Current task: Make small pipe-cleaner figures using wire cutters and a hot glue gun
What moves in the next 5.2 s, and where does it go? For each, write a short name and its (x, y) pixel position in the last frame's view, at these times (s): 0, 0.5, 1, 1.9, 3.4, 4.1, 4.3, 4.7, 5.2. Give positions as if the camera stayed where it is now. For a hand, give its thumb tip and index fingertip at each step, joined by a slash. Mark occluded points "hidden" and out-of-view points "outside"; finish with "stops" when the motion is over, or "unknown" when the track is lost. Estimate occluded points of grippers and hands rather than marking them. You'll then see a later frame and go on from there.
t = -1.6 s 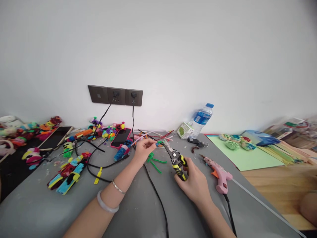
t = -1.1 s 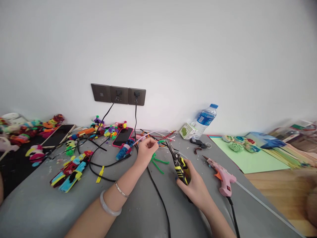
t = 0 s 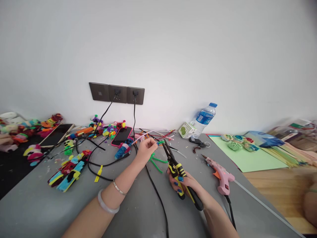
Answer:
left hand: (159, 145)/(154, 148) (160, 145)/(155, 148) (157, 146)/(154, 149) (160, 147)/(158, 151) (158, 150)/(150, 150) (159, 152)/(152, 152) (158, 151)/(151, 152) stops

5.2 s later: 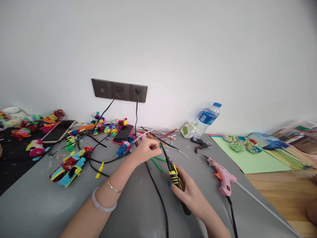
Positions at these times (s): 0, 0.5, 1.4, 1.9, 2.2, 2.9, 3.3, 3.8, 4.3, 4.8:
black and yellow wire cutters: (174, 173) (173, 173) (178, 175) (176, 176) (177, 176) (177, 175) (176, 176) (182, 174) (185, 168) (185, 168)
short bent green pipe cleaner: hidden hidden (163, 147) (162, 147) (163, 147) (164, 146) (162, 146) (162, 144) (156, 150) hidden
left hand: (158, 151)/(150, 150) (158, 151)/(151, 151) (160, 151)/(153, 152) (160, 152)/(153, 151) (160, 150)/(153, 151) (161, 148)/(157, 153) (160, 148)/(155, 153) (161, 145)/(162, 151) (159, 153)/(161, 152) (154, 149)/(158, 150)
right hand: (171, 184)/(171, 179) (170, 185)/(172, 178) (178, 185)/(171, 179) (175, 185)/(170, 180) (176, 184)/(172, 181) (176, 184)/(171, 180) (174, 185)/(171, 182) (186, 184)/(174, 179) (193, 176)/(178, 175) (195, 175)/(178, 174)

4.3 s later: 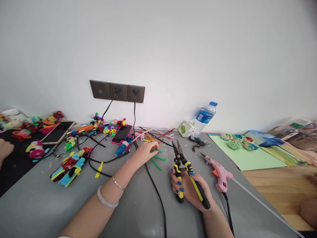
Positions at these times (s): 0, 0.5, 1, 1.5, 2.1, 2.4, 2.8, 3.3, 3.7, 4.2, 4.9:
black and yellow wire cutters: (182, 166) (182, 166) (182, 166) (178, 170) (176, 174) (176, 174) (175, 172) (174, 171) (173, 172) (175, 173) (182, 170)
left hand: (157, 152)/(159, 151) (153, 148)/(156, 149) (153, 146)/(156, 146) (164, 151)/(166, 147) (166, 152)/(163, 153) (166, 150)/(162, 152) (164, 147)/(160, 149) (161, 146)/(158, 149) (162, 147)/(159, 150) (146, 133)/(147, 135) (158, 149)/(155, 153)
right hand: (189, 173)/(176, 173) (191, 172)/(175, 172) (192, 174)/(175, 173) (192, 182)/(172, 181) (191, 186)/(171, 186) (191, 186)/(171, 187) (187, 183)/(169, 184) (186, 180)/(170, 183) (187, 182)/(170, 184) (190, 182)/(171, 185) (195, 183)/(175, 181)

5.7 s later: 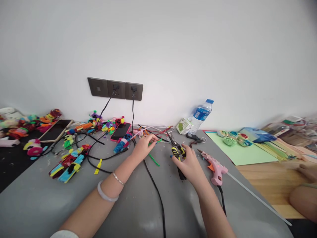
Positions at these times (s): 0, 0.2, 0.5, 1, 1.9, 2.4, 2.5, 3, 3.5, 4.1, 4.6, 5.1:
black and yellow wire cutters: (177, 151) (173, 151) (172, 151) stops
pink hot glue gun: (216, 167) (216, 167) (216, 167) (216, 167) (216, 167) (216, 167) (216, 167) (216, 167) (216, 167) (216, 167) (217, 165) (229, 148)
straight green pipe cleaner piece: (156, 141) (157, 141) (157, 144) (162, 145) (168, 144) (169, 144) (169, 144) (169, 142) (169, 141) (168, 139) (167, 141) (165, 141)
left hand: (154, 142)/(157, 141) (154, 143)/(157, 142) (157, 145)/(160, 146) (158, 145)/(159, 145) (158, 147)/(159, 147) (159, 146)/(159, 148) (158, 146)/(159, 147) (156, 143)/(159, 143) (155, 143)/(158, 143) (154, 143)/(156, 143) stops
right hand: (174, 155)/(180, 145) (171, 156)/(175, 147) (166, 149)/(169, 143) (167, 145)/(169, 144) (170, 144)/(171, 146) (173, 143)/(172, 145) (173, 143)/(172, 145) (173, 143)/(172, 145) (173, 142)/(171, 144) (218, 153)/(216, 158) (210, 170)/(217, 180) (215, 151)/(211, 151)

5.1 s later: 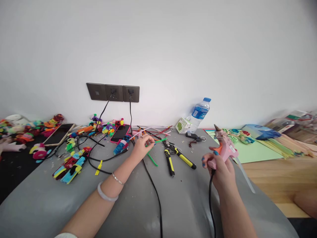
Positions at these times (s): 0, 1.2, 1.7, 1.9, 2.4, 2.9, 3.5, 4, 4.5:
pink hot glue gun: (225, 146) hidden (214, 163) stops
straight green pipe cleaner piece: (160, 141) (156, 136) (156, 135) (157, 134) (163, 131) (166, 130) (166, 131) (166, 132) (162, 133)
left hand: (153, 143)/(153, 144) (149, 140)/(150, 139) (150, 139)/(149, 138) (151, 141)/(151, 140) (149, 152)/(145, 152) (145, 138)/(146, 140) (132, 135)/(133, 137) (139, 134)/(139, 135) (150, 140)/(151, 141)

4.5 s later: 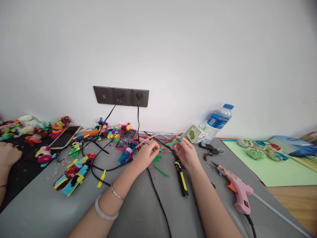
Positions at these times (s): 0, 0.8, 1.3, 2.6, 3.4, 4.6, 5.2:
short bent green pipe cleaner: (158, 151) (159, 148) (160, 148) (162, 148) (161, 149) (163, 144) (160, 146)
straight green pipe cleaner piece: (172, 143) (165, 146) (165, 147) (169, 146) (170, 147) (172, 147) (163, 166)
right hand: (179, 140)/(177, 138) (169, 144)/(171, 147) (168, 145)/(171, 148) (167, 147)/(165, 146) (168, 148)/(166, 149) (168, 148)/(168, 148) (165, 150)/(165, 149)

